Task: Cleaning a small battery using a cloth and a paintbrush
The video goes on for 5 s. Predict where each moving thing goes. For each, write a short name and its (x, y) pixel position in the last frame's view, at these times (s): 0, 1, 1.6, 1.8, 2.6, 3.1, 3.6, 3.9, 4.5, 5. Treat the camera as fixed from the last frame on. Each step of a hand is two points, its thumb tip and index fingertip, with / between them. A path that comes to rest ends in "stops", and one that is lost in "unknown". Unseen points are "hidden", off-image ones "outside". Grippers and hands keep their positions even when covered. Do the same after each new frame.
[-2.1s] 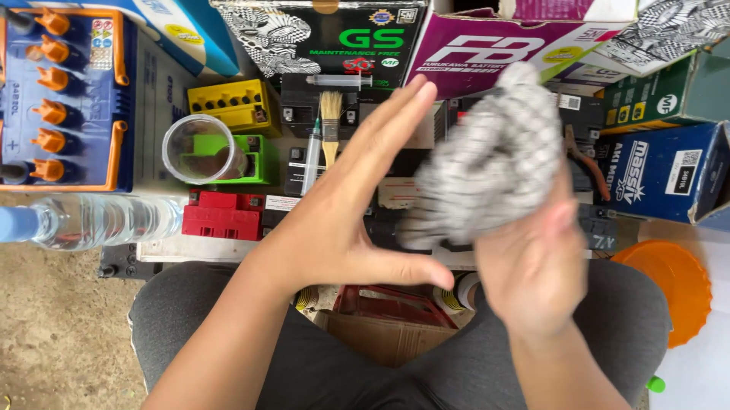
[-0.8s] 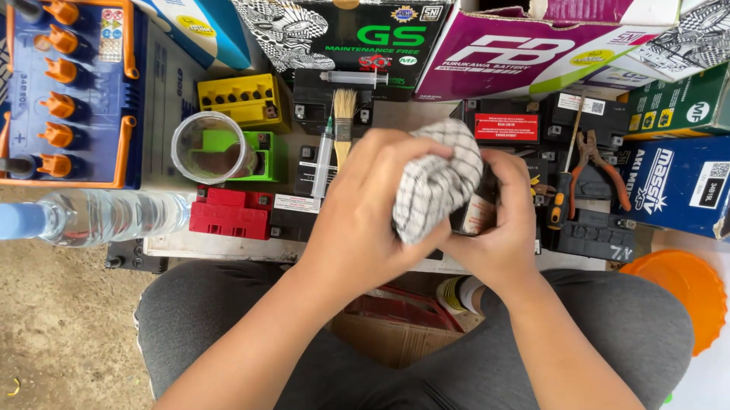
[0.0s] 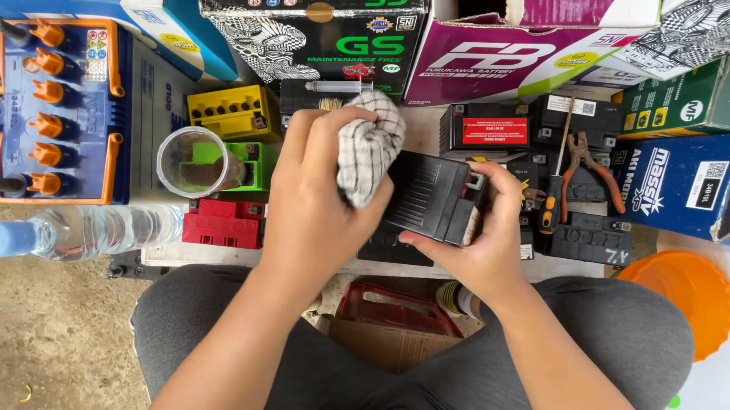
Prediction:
checkered cloth: (370, 146) (390, 166) (404, 174) (353, 147) (433, 195) (397, 160) (359, 146) (341, 101) (355, 129) (377, 104)
small black battery with white and red labels: (433, 197) (445, 201) (452, 205) (431, 197) (467, 223) (446, 203) (424, 195) (430, 198) stops
left hand: (376, 175)/(368, 116) (397, 202)/(388, 139) (408, 212)/(408, 148) (362, 173)/(354, 122) (439, 229)/(446, 168) (402, 201)/(412, 141) (364, 173)/(356, 122) (341, 137)/(339, 76) (371, 151)/(346, 99) (383, 132)/(376, 66)

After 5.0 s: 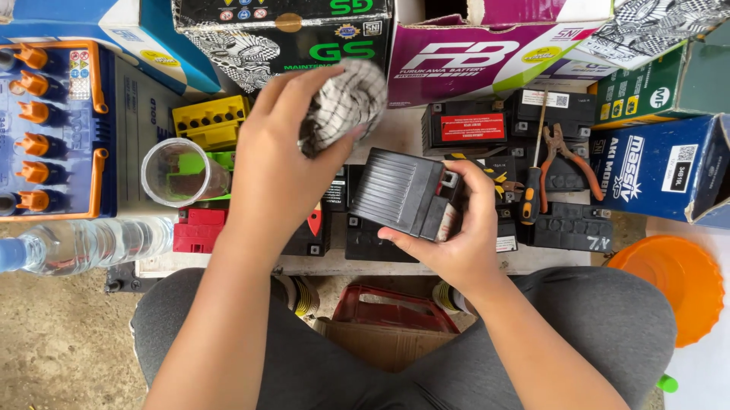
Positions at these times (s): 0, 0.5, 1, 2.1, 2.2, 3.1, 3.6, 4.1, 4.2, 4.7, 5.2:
checkered cloth: (344, 105) (506, 79) (489, 117) stops
small black battery with white and red labels: (405, 195) (403, 205) (404, 193) (376, 188) (374, 187) (388, 189) stops
wooden paintbrush with red tip: (315, 216) (315, 216) (315, 216) (304, 151) (296, 151) (465, 187) (480, 161) (464, 171) (447, 171) (466, 152) (503, 130)
left hand: (352, 131)/(338, 68) (479, 107)/(500, 33) (404, 241)/(411, 116) (317, 216)/(320, 150) (309, 220)/(315, 146) (347, 204)/(342, 151) (318, 194)/(323, 164) (323, 195)/(306, 147) (322, 193)/(307, 139) (306, 185)/(321, 123) (378, 249)/(350, 115)
right hand: (387, 237)/(450, 166) (380, 241)/(441, 173) (389, 231)/(442, 163) (368, 226)/(366, 147) (366, 222)/(365, 142) (450, 160)/(445, 145) (463, 150)/(454, 148) (437, 164)/(431, 156) (420, 163)/(416, 155) (440, 133)/(435, 132) (473, 128)/(466, 127)

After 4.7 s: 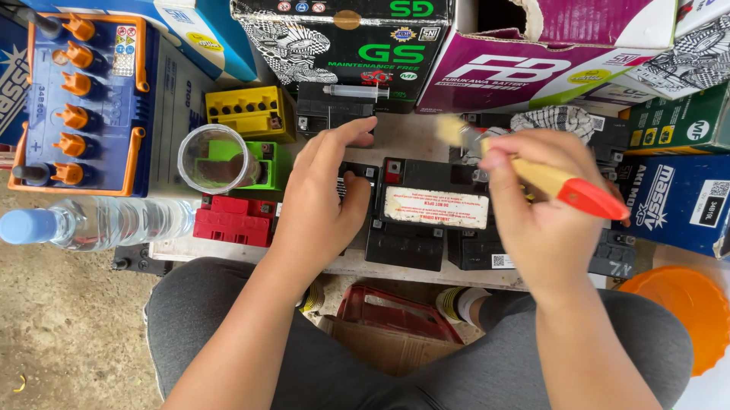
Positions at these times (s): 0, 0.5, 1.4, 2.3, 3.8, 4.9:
small black battery with white and red labels: (435, 197) (435, 197) (430, 196) (431, 196) (430, 184) (435, 174)
wooden paintbrush with red tip: (530, 171) (568, 152) (543, 204) (629, 213) (603, 263) (490, 241)
left hand: (347, 185)/(373, 125) (421, 257)/(407, 120) (417, 237)/(421, 127) (408, 235)/(411, 118) (419, 225)/(402, 113) (420, 217)/(403, 109)
right hand: (497, 147)/(491, 146) (527, 145)/(519, 143) (503, 199)/(501, 189) (593, 189)/(597, 181) (581, 227)/(594, 221) (460, 217)/(469, 201)

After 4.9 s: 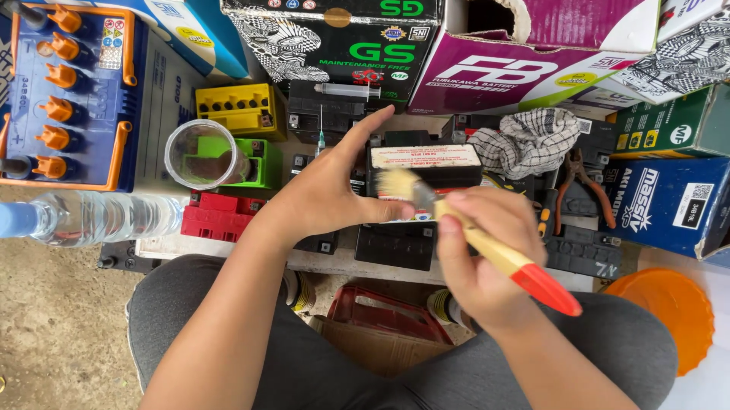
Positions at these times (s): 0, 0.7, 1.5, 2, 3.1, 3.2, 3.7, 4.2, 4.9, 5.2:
wooden paintbrush with red tip: (477, 239) (486, 225) (505, 233) (493, 247) (612, 200) (616, 202) (589, 204) (523, 216) (528, 216) (553, 228)
right hand: (448, 216)/(458, 200) (459, 207)/(461, 189) (479, 203)/(478, 193) (463, 224)/(461, 216) (591, 162)/(594, 152) (594, 174)/(598, 160) (562, 171)/(566, 153) (496, 188)/(502, 164) (506, 188)/(509, 164) (539, 198)/(546, 176)

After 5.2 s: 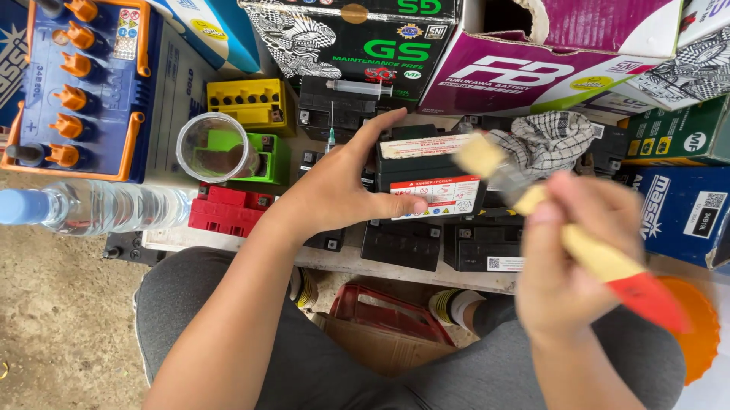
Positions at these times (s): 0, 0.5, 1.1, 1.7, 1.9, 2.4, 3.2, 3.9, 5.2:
small black battery with white and red labels: (430, 173) (430, 174) (430, 176) (433, 176) (431, 173) (417, 181) (404, 198) (400, 197) (399, 164)
wooden paintbrush with red tip: (567, 233) (521, 229) (598, 192) (598, 175) (605, 175) (596, 176) (642, 175) (617, 177) (593, 272)
left hand: (419, 209)/(405, 112) (418, 208)/(402, 110) (415, 205)/(404, 103) (421, 194)/(421, 112) (420, 188)/(419, 115) (384, 148)/(425, 117) (355, 153)/(418, 134) (347, 149)/(417, 129) (344, 137)/(401, 146)
right hand: (553, 202)/(561, 180) (503, 201)/(503, 178) (579, 166)/(583, 148) (575, 163)/(571, 146) (585, 160)/(578, 142) (583, 162)/(573, 139) (607, 149)/(602, 137) (581, 154)/(576, 138) (548, 288)/(540, 272)

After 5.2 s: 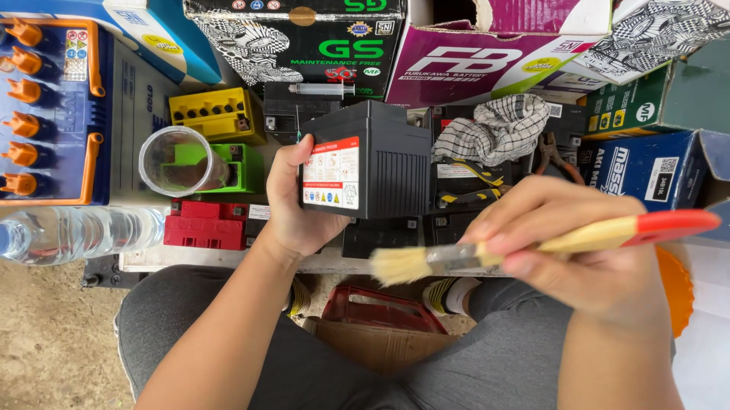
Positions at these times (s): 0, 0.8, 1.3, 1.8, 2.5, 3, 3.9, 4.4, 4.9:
small black battery with white and red labels: (365, 161) (363, 154) (362, 157) (362, 157) (364, 165) (365, 173) (370, 173) (373, 157) (382, 115)
wooden paintbrush with red tip: (545, 244) (540, 189) (552, 186) (546, 188) (539, 180) (540, 184) (588, 124) (596, 128) (387, 248)
left hand: (307, 139)/(365, 143) (312, 139)/(373, 141) (313, 142)/(376, 144) (313, 141)/(376, 145) (312, 144)/(380, 153) (312, 147)/(373, 159) (317, 147)/(382, 159) (320, 143)/(382, 147) (317, 123)/(368, 128)
right hand: (507, 263)/(498, 249) (500, 192)/(488, 167) (510, 192)/(500, 179) (506, 193)/(492, 182) (514, 187)/(496, 163) (519, 191)/(501, 177) (569, 111)/(561, 86) (577, 110)/(578, 91) (356, 253)/(359, 239)

